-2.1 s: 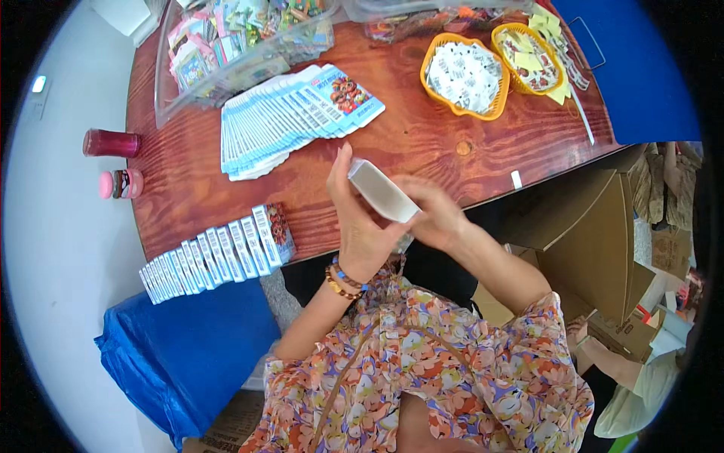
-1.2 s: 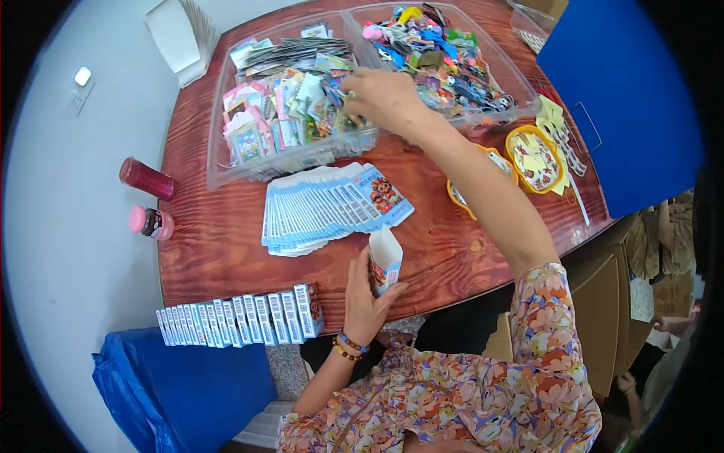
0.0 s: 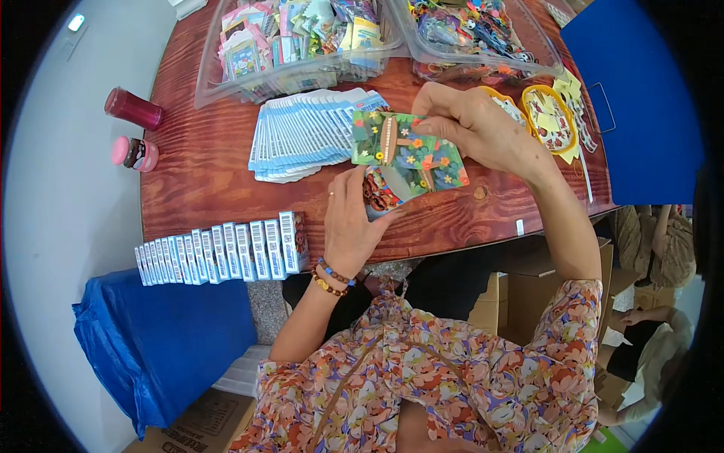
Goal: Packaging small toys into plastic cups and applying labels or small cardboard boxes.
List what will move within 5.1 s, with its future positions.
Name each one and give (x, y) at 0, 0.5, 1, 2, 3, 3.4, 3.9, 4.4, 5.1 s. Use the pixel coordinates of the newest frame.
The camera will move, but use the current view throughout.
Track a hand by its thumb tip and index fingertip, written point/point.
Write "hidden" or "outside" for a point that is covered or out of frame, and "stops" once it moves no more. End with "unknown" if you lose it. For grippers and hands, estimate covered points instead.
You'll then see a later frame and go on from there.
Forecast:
light blue cartoon-printed box: (387, 190) (387, 180) (386, 195) (405, 168) (407, 148) (404, 151) (402, 155) stops
green floral card packet: (432, 165) (393, 175) (385, 192) (406, 165) hidden hidden hidden hidden (400, 152)
green floral card packet: (382, 138) (369, 66) (275, 49) stops
small toy in clear bag: hidden hidden hidden (442, 35) (418, 124) (413, 134) (408, 136) (412, 124) hidden
left hand: (395, 211)/(363, 164) (395, 208)/(365, 160) (397, 221)/(364, 173) (416, 198)/(384, 144) (416, 169)/(385, 120) (409, 171)/(385, 119) (411, 174)/(379, 126) (413, 169)/(381, 119) (411, 183)/(373, 137)
right hand: (418, 127)/(424, 116) (398, 59)/(408, 60) (445, 21)/(449, 16) (454, 37)/(456, 35) (435, 121)/(437, 116) (419, 130)/(427, 141) (414, 142)/(412, 139) (422, 144)/(413, 120) (479, 38)/(477, 35)

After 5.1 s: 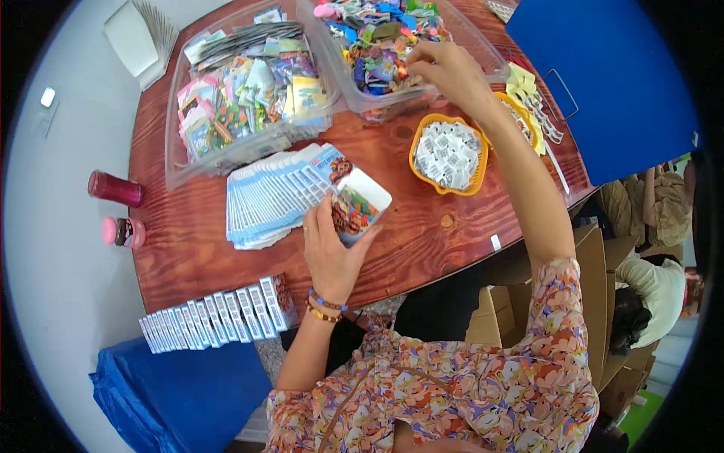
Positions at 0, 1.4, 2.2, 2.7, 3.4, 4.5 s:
light blue cartoon-printed box: (359, 206) (378, 188) (398, 215) (411, 198) (383, 199) (373, 232)
green floral card packet: (359, 203) (379, 184) (400, 210) (393, 206) (382, 201) (371, 237)
small orange toy: (404, 72) (386, 164) hidden hidden hidden hidden
left hand: (376, 229)/(331, 194) (389, 211)/(351, 173) (412, 240)/(379, 197) (417, 225)/(385, 181) (410, 222)/(364, 186) (392, 247)/(348, 220)
right hand: (414, 68)/(413, 65) (392, 166)/(390, 164) (445, 152)/(444, 148) (449, 141)/(443, 140) (483, 114)/(485, 109) (433, 198)/(426, 196)

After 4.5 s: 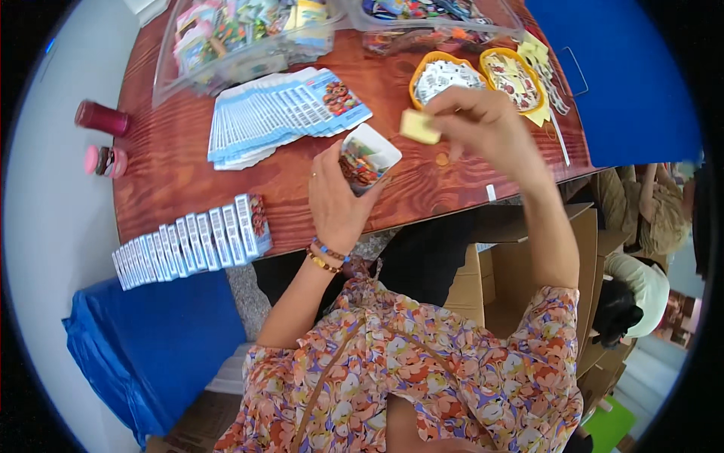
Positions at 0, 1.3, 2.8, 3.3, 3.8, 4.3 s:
light blue cartoon-printed box: (365, 160) (360, 172) (358, 184) (356, 180) (355, 185) (356, 188)
small yellow-backed sticker: (420, 127) (364, 162) hidden hidden hidden hidden
left hand: (383, 179)/(340, 143) (352, 189)/(330, 166) (347, 191)/(338, 159) (343, 187)/(348, 159) (342, 186)/(348, 161) (340, 200)/(351, 177)
right hand: (435, 123)/(428, 121) (384, 174)/(393, 139) (383, 179)/(363, 165) (379, 174)/(362, 160) (384, 179)/(362, 165) (392, 189)/(362, 176)

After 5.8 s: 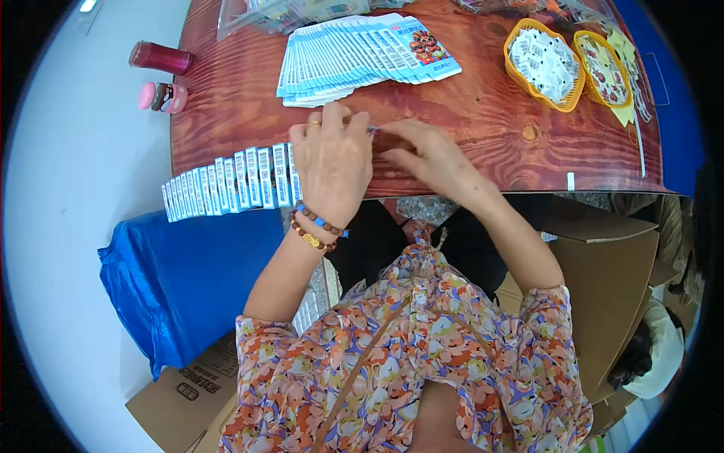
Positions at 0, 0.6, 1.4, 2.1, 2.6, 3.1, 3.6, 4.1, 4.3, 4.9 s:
light blue cartoon-printed box: (369, 134) (350, 157) (343, 156) stops
light blue cartoon-printed box: (424, 49) (423, 52) (472, 157) (465, 123) (471, 146) (475, 166) (472, 187) (470, 188) (471, 188) (477, 191)
left hand: (368, 136)/(365, 125) (354, 157)/(343, 110) (455, 154)/(440, 86) (462, 160)/(435, 105) (456, 159)/(440, 121) (452, 179)/(450, 140) (459, 186)/(451, 141) (460, 186)/(458, 138) (459, 186)/(457, 141) (464, 196)/(461, 137)
right hand: (392, 149)/(384, 126) (448, 87)/(438, 64) (488, 130)/(486, 113) (498, 118)/(500, 107) (487, 148)/(489, 121) (499, 146)/(491, 133) (492, 159)/(477, 146) (493, 166)/(481, 144) (491, 170)/(481, 142) (498, 162)/(483, 149)

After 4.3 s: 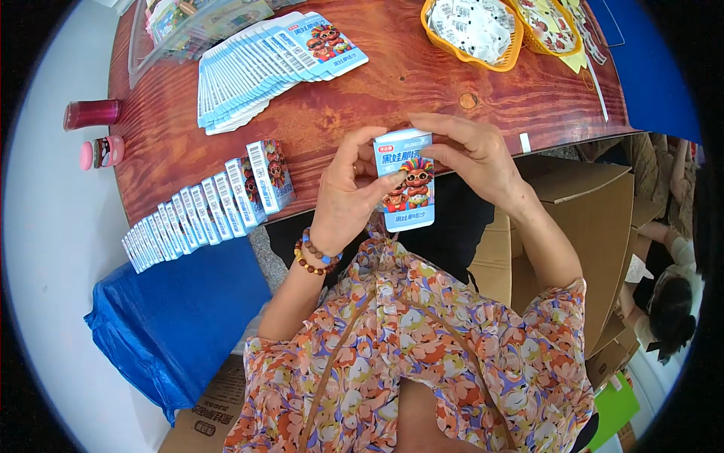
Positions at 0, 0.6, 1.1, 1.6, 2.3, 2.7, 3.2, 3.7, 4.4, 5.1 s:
light blue cartoon-printed box: (405, 180) (411, 183) (409, 194) (412, 181) (407, 151) (377, 123) (377, 132) (362, 113) (378, 113) (377, 110)
yellow and blue card packet: outside outside outside outside outside outside outside outside (394, 82) (378, 106)
left hand: (398, 176)/(386, 128) (405, 185)/(389, 124) (406, 193)/(392, 131) (407, 181)/(397, 134) (425, 185)/(364, 103) (392, 154)/(348, 101) (397, 157)/(350, 105) (383, 139)/(333, 98) (389, 136)/(350, 80) (392, 139)/(343, 88)
right hand: (430, 151)/(412, 124) (434, 143)/(415, 132) (433, 158)/(416, 144) (438, 156)/(423, 128) (430, 128)/(413, 125) (434, 25)/(426, 27) outside outside (401, 66)/(417, 69) outside

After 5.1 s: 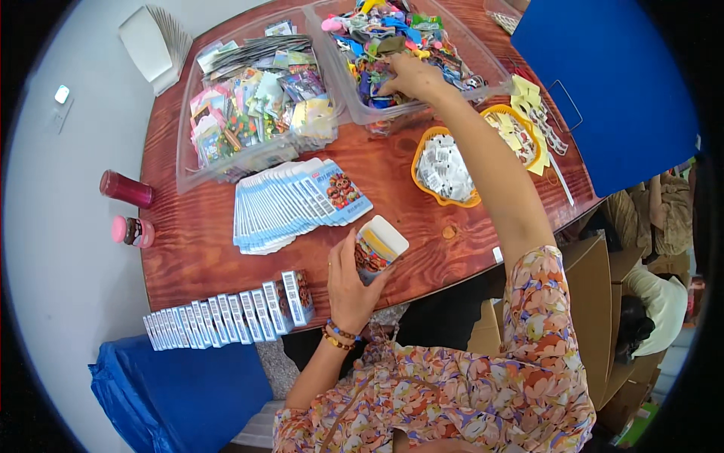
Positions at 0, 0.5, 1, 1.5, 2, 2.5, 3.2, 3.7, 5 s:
light blue cartoon-printed box: (378, 246) (371, 242) (371, 224) (376, 227) (383, 232) (380, 233) (382, 233) (380, 235) (394, 238)
yellow and blue card packet: (379, 243) (371, 238) (371, 218) (370, 210) (381, 231) (379, 229) (382, 228) (380, 230) (394, 231)
purple toy packet: (386, 83) (404, 67) (394, 191) (384, 221) hidden hidden hidden hidden hidden
left hand: (389, 267)/(353, 230) (384, 262)/(347, 224) (382, 243)/(344, 207) (385, 250)/(352, 206) (387, 256)/(354, 216) (387, 257)/(353, 218) (391, 256)/(357, 215) (389, 258)/(355, 217) (402, 259)/(371, 219)
right hand: (385, 77)/(392, 68) (410, 61)/(421, 67) (417, 165)/(422, 166) (393, 211)/(400, 209) (398, 72)/(400, 69) (412, 76)/(414, 75) (415, 77)/(416, 77) (406, 86)/(408, 81) (449, 159)/(456, 161)

